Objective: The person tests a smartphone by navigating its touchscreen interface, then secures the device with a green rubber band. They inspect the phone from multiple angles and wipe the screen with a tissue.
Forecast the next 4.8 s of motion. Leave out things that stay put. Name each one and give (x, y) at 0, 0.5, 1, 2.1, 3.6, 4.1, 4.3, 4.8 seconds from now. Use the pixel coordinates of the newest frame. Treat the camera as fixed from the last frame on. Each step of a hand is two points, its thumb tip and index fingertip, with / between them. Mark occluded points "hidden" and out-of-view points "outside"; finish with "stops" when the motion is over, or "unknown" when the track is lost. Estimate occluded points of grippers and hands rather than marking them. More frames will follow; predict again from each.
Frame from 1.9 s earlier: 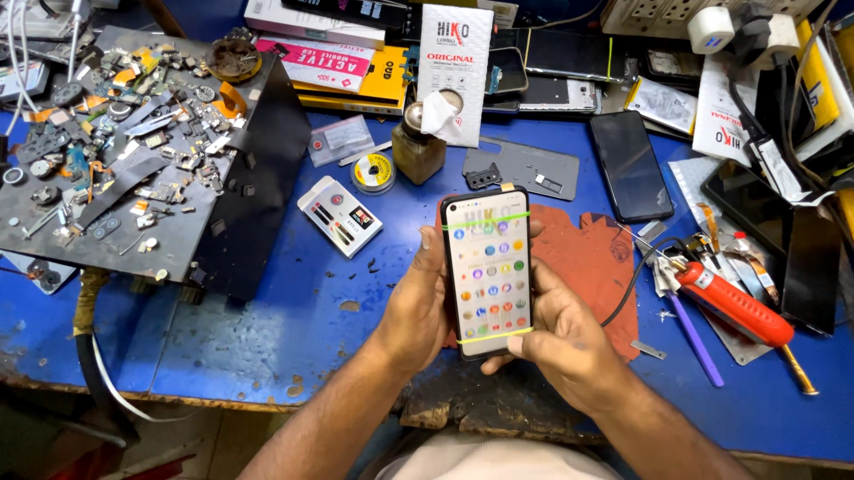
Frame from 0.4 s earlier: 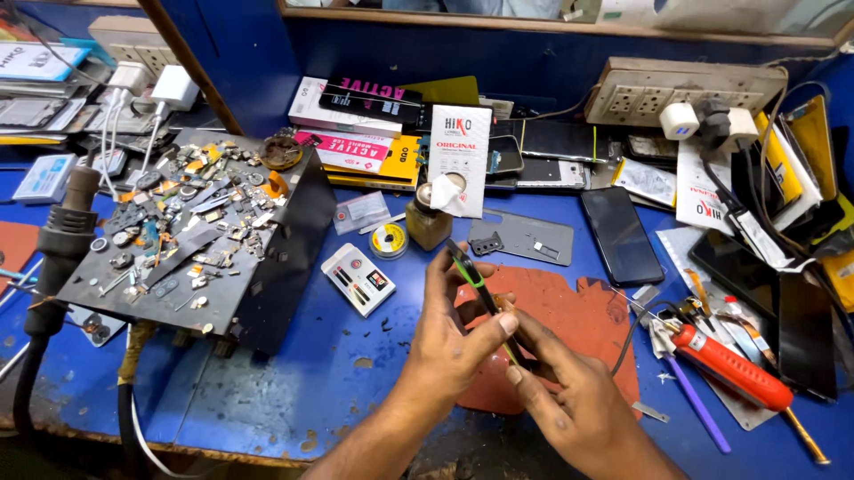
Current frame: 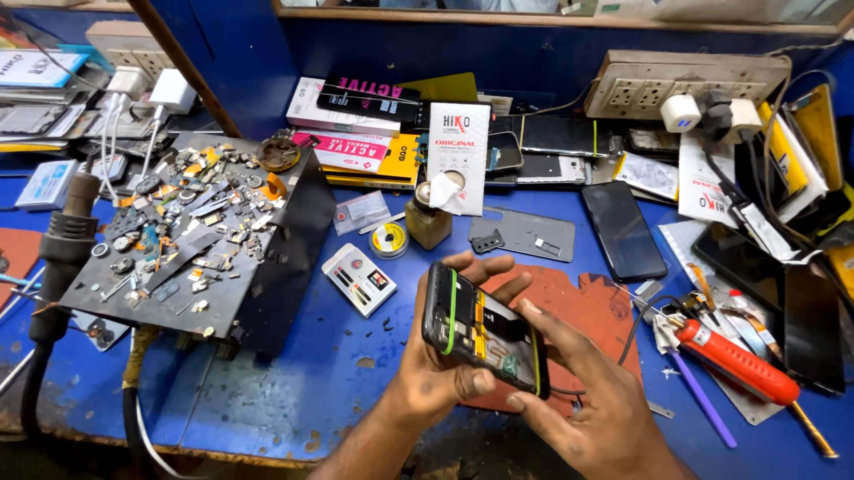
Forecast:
smartphone with green rubber bands: (486, 331) (489, 344) (485, 353) (487, 355) (512, 301) (508, 311) (514, 319) (522, 318)
left hand: (488, 378)/(466, 253) (488, 409)/(477, 266) (490, 419)/(477, 276) (479, 411)/(478, 274) (513, 338)/(468, 255) (488, 333)/(477, 264) (507, 352)/(483, 272) (508, 351)/(493, 269)
right hand: (516, 402)/(534, 308) (512, 392)/(512, 350) (506, 385)/(503, 365) (543, 372)/(532, 347) (562, 342)/(530, 303) (577, 326)/(516, 310) (568, 321)/(516, 322) (583, 317)/(524, 331)

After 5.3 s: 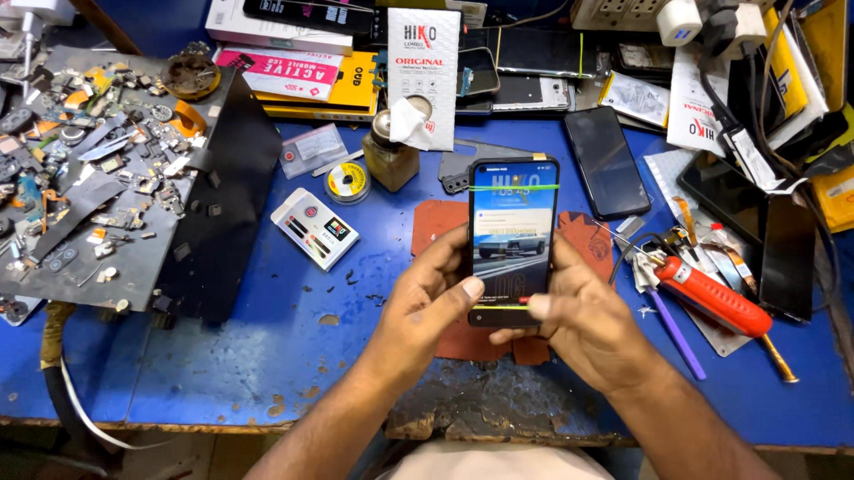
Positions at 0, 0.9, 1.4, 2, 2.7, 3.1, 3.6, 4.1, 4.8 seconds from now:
smartphone with green rubber bands: (512, 243) (510, 251) (512, 254) (510, 255) (511, 256) (519, 265) (503, 285) stops
left hand: (476, 286)/(487, 229) (483, 310)/(498, 243) (473, 304)/(493, 243) (472, 307)/(492, 244) (474, 308)/(494, 247) (473, 295)/(490, 242) (449, 267)/(475, 238) (443, 271)/(466, 230) (396, 246)/(425, 195)
right hand: (535, 299)/(505, 237) (557, 270)/(517, 246) (518, 318)/(520, 241) (518, 320)/(518, 245) (525, 325)/(518, 248) (554, 324)/(518, 250) (538, 348)/(511, 254) (530, 357)/(514, 262) (527, 354)/(511, 262)

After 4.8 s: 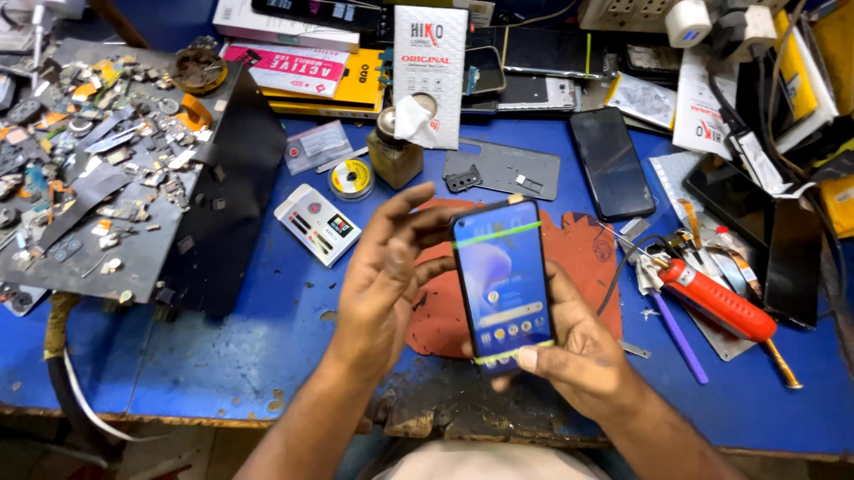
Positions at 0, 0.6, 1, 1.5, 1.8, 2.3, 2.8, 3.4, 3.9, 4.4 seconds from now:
smartphone with green rubber bands: (503, 284) (530, 244) (536, 243) (535, 242) (535, 259) (511, 291) stops
left hand: (399, 243)/(428, 193) (416, 329)/(427, 295) (420, 333)/(430, 300) (421, 333)/(431, 300) (439, 317)/(445, 265) (462, 287)/(462, 213) (466, 294)/(462, 217) (467, 296)/(462, 221) stops
right hand: (529, 355)/(514, 262) (543, 299)/(539, 231) (565, 264)/(540, 231) (549, 298)/(546, 221) (558, 302)/(533, 227) (544, 337)/(522, 242) (543, 339)/(522, 245) (538, 343)/(519, 248) stops

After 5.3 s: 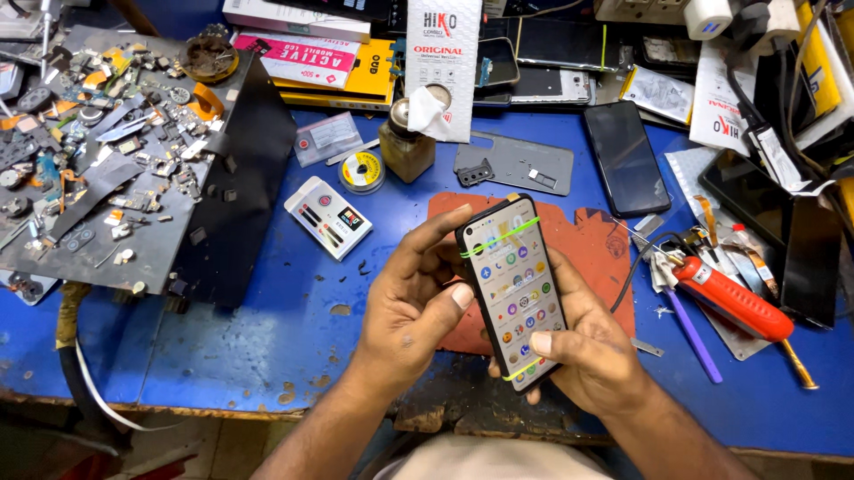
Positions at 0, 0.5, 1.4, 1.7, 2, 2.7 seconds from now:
smartphone with green rubber bands: (514, 292) (515, 295) (511, 298) (511, 298) (509, 298) (531, 263)
left hand: (466, 293)/(465, 216) (474, 292)/(467, 222) (469, 298)/(462, 227) (468, 297)/(458, 230) (468, 298)/(456, 231) (402, 288)/(418, 226)
right hand: (545, 339)/(523, 243) (540, 346)/(521, 247) (534, 353)/(522, 252) (532, 352)/(519, 253) (533, 351)/(519, 254) (553, 336)/(549, 218)

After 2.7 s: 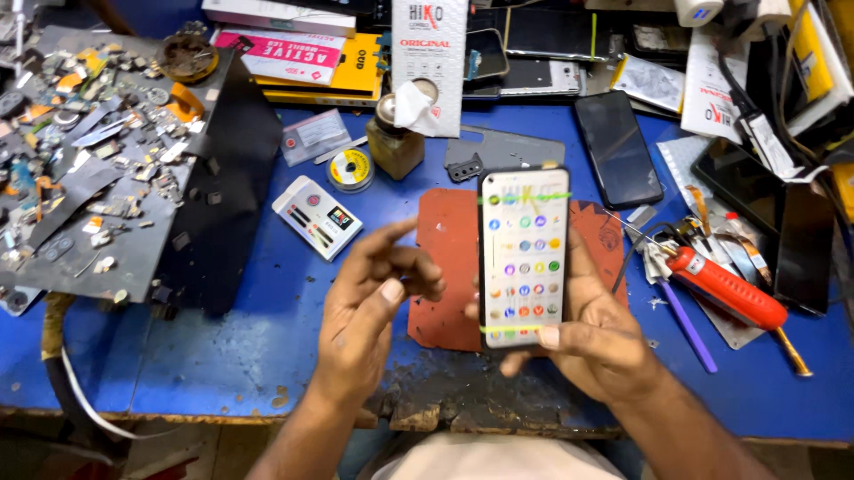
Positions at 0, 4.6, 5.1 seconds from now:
black smartphone: (617, 149) (617, 149) (598, 152)
left hand: (395, 287)/(410, 223) (432, 351)/(445, 337) (417, 335)/(430, 306)
right hand: (548, 331)/(542, 212) outside (628, 169)/(652, 142)

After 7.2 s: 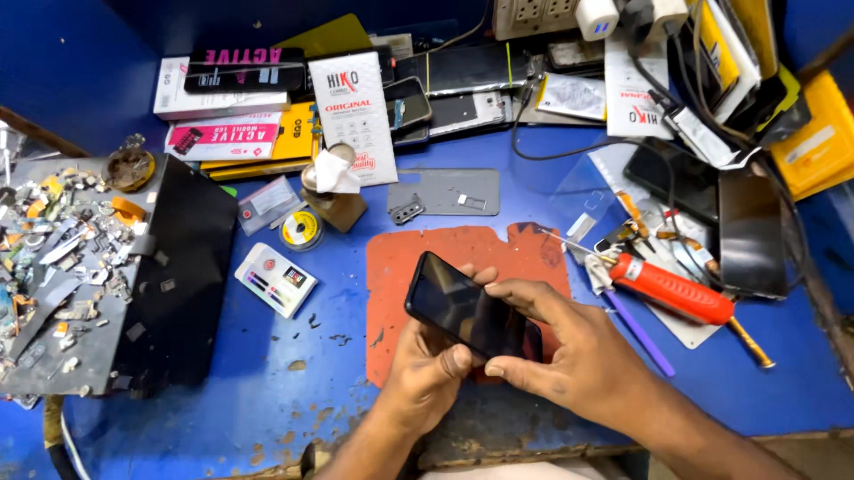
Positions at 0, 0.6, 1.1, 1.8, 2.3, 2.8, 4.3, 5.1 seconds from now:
black smartphone: (474, 312) (456, 345) (446, 344) (431, 328) (462, 327) (465, 332) (465, 332) (469, 339)
white tissue: (335, 173) (335, 173) (335, 173) (335, 173) (335, 173) (342, 167) (336, 178) (478, 362)
clear plastic film: hidden hidden hidden (670, 109) (637, 108) (577, 133) stops
left hand: (466, 353)/(470, 269) (455, 401)/(446, 289) (443, 396)/(430, 288) (344, 335)/(398, 279) (432, 347)/(410, 289) (435, 364)/(413, 306) (455, 380)/(429, 302) (466, 421)/(422, 337)
right hand: (494, 372)/(499, 289) (489, 395)/(497, 302) (485, 395)/(504, 300) (741, 101)/(677, 112) (659, 120)/(656, 113) (384, 168)/(364, 155) (399, 188)/(370, 172) (505, 399)/(493, 350)

